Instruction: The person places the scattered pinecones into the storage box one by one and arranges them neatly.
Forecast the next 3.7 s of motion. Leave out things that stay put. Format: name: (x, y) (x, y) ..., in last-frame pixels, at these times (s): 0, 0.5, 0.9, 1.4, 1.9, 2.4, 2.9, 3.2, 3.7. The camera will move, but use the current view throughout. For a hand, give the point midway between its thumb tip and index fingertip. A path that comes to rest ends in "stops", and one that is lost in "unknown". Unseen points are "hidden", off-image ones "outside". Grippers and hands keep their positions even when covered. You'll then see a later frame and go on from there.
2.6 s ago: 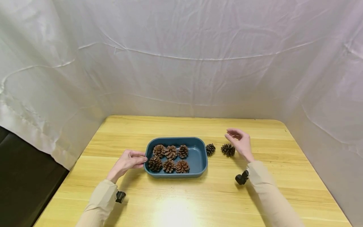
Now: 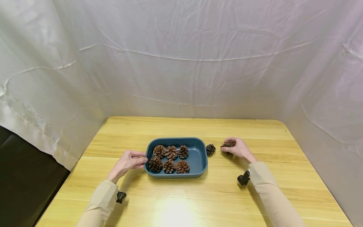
round brown pinecone: (228, 148) (227, 146) (225, 144) (223, 142) (219, 140) (214, 141) (207, 142) (204, 143) (200, 143)
right hand: (224, 146) (223, 142) (222, 140) (221, 138) (218, 136) (214, 137) (208, 138) (204, 139) (200, 141)

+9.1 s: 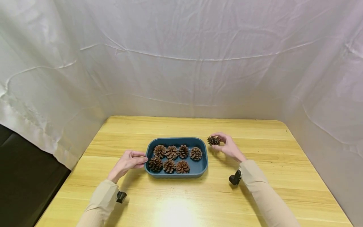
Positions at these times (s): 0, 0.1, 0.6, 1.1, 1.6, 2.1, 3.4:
small dark pinecone: (214, 141) (214, 139) (213, 137) (211, 139) (207, 144) (203, 151) (200, 162)
right hand: (212, 141) (213, 139) (211, 136) (209, 138) (206, 143) (201, 150) (199, 160)

